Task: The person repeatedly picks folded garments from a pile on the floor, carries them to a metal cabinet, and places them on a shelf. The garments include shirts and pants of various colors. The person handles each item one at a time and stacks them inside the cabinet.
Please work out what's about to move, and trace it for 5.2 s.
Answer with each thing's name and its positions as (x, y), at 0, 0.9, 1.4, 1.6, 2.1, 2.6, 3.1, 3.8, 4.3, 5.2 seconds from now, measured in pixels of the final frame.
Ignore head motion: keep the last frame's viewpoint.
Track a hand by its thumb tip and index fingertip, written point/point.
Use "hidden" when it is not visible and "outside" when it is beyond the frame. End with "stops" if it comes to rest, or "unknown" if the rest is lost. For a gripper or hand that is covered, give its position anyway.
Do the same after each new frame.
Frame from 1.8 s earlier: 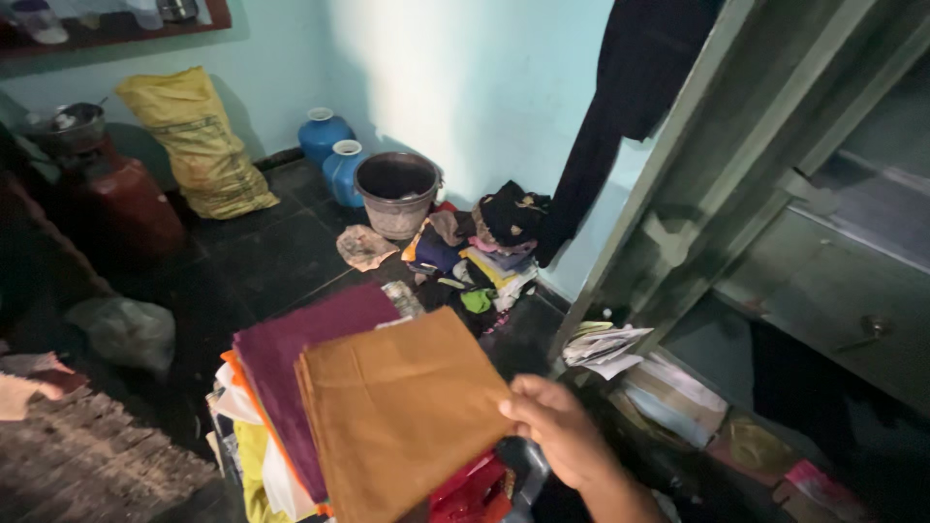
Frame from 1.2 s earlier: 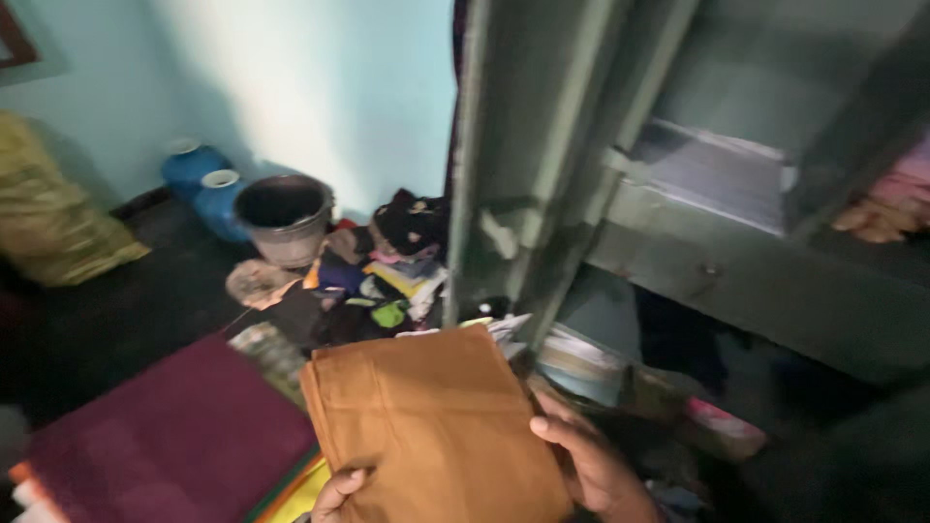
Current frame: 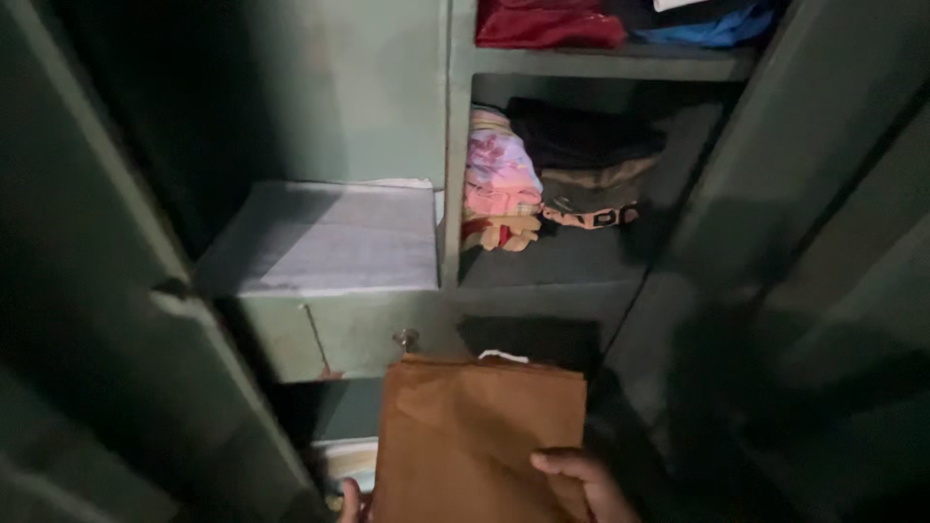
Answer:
folded brown cloth: (482, 447) (567, 209) (566, 157) (564, 160) (563, 163) (570, 153) stops
left hand: (343, 479)/(409, 446) (500, 308)/(512, 288) (520, 281)/(522, 259) (518, 278)/(524, 253) (518, 279)/(522, 254) (520, 276)/(522, 256) (513, 288)/(519, 276) (185, 386)/(271, 327) outside/(84, 448) outside
right hand: (552, 465)/(538, 441) (612, 214)/(586, 213) (601, 148)/(590, 143) (595, 168)/(587, 168) (599, 162)/(594, 155) (589, 182)/(582, 180) (584, 201)/(555, 195) (477, 276)/(442, 270) (410, 342)/(370, 333) (268, 486)/(226, 500)

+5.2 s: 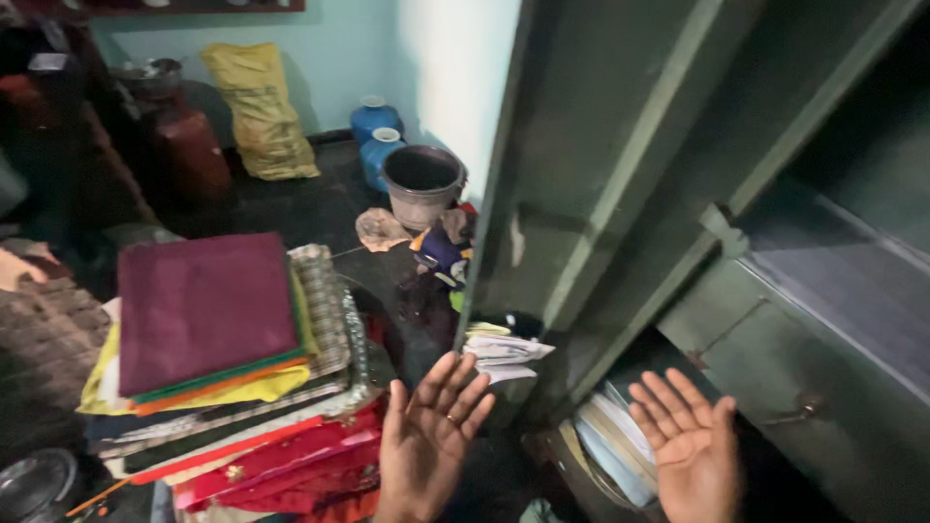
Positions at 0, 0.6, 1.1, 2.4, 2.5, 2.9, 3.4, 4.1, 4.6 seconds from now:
folded maroon cloth: (206, 308) (206, 308) (206, 308) (436, 424) (480, 446) outside outside outside outside
left hand: (394, 383)/(454, 358) (170, 425)/(219, 394) (212, 389)/(234, 384) (398, 463)/(419, 457) (427, 475)/(446, 466) outside/(549, 510) outside (928, 453)/outside outside
right hand: (733, 405)/(670, 377) (446, 356)/(406, 352) (371, 344)/(340, 345) (513, 475)/(481, 432) (540, 507)/(518, 458) outside outside outside outside

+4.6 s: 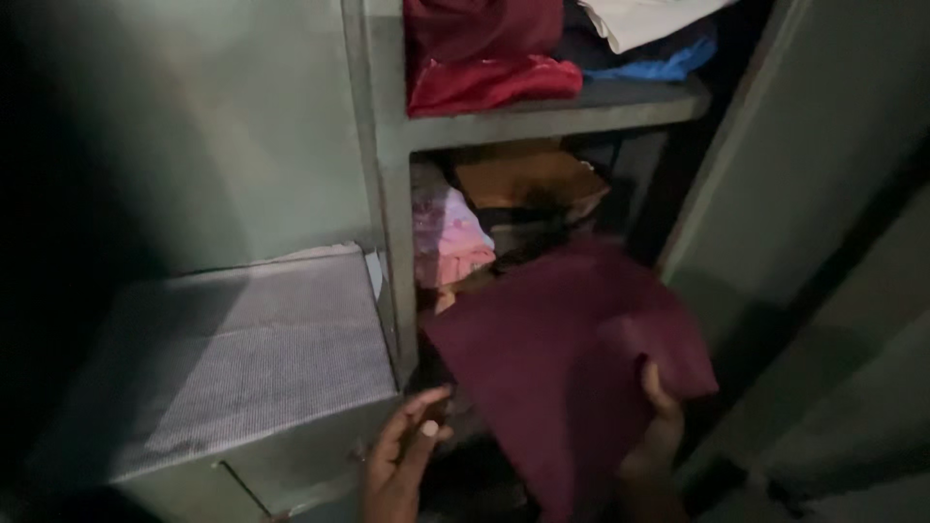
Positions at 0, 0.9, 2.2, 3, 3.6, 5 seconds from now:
folded maroon cloth: (570, 363) (516, 177) (536, 184) (536, 184) (536, 184) hidden
left hand: (423, 407)/(440, 389) (418, 279)/(395, 238) (418, 285)/(397, 245) outside/(206, 466) outside unknown
right hand: (653, 355)/(611, 328) (580, 150)/(568, 140) (564, 243)/(543, 230) (534, 361)/(482, 347) (480, 483)/(415, 455) unknown

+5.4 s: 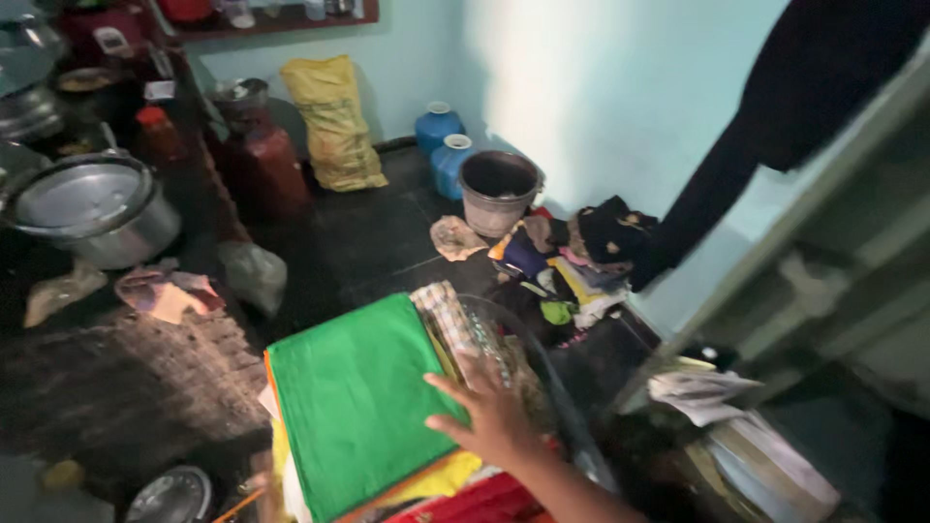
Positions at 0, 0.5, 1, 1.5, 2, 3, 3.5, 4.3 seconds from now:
folded bright green cloth: (371, 400) (371, 400) (371, 400) (371, 400) (371, 400) (371, 400) (418, 307) (415, 315)
left hand: (346, 450)/(359, 432) (310, 460)/(296, 431) (330, 419)/(294, 398) (363, 422)/(317, 399) (381, 424)/(333, 405) (363, 397)/(331, 382) (371, 387)/(364, 375) (410, 373)/(442, 389)
right hand: (426, 426)/(426, 375) (496, 406)/(496, 372) (524, 385)/(519, 360) (531, 352)/(524, 345) (474, 332)/(481, 300) (492, 332)/(517, 310) (513, 317)/(514, 320) (494, 363)/(489, 368)

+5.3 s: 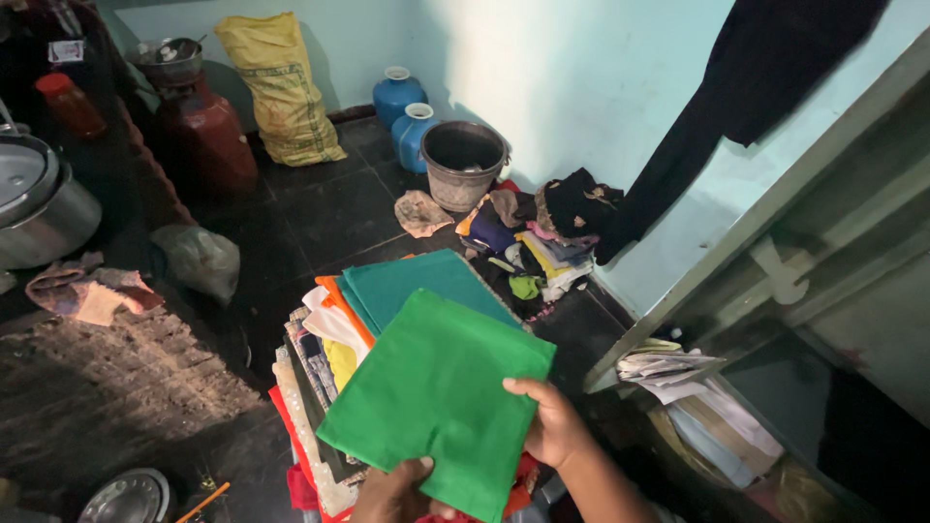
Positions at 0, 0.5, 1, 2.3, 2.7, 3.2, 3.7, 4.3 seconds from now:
folded bright green cloth: (439, 400) (497, 405) (760, 452) outside outside outside outside outside
left hand: (424, 463)/(432, 421) (432, 443)/(422, 407) (611, 461)/(590, 410) outside outside outside outside outside
right hand: (514, 380)/(492, 373) (556, 415)/(540, 391) (737, 489)/(724, 448) outside outside outside outside outside

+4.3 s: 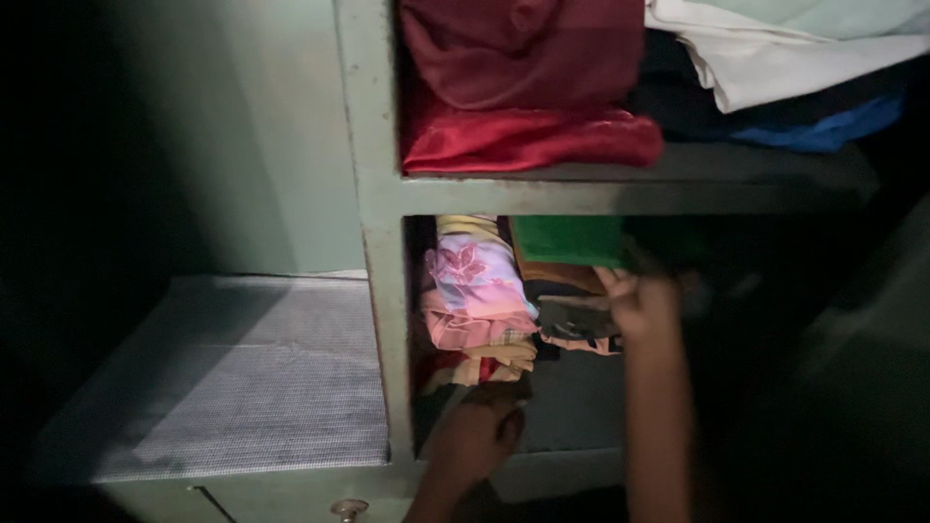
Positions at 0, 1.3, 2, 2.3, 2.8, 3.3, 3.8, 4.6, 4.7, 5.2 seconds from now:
folded bright green cloth: (589, 241) (510, 314) (510, 314) hidden hidden hidden hidden hidden hidden hidden
left hand: (514, 423)/(519, 401) outside outside outside unknown
right hand: (657, 242)/(634, 227) (508, 519)/(469, 466) outside outside outside unknown

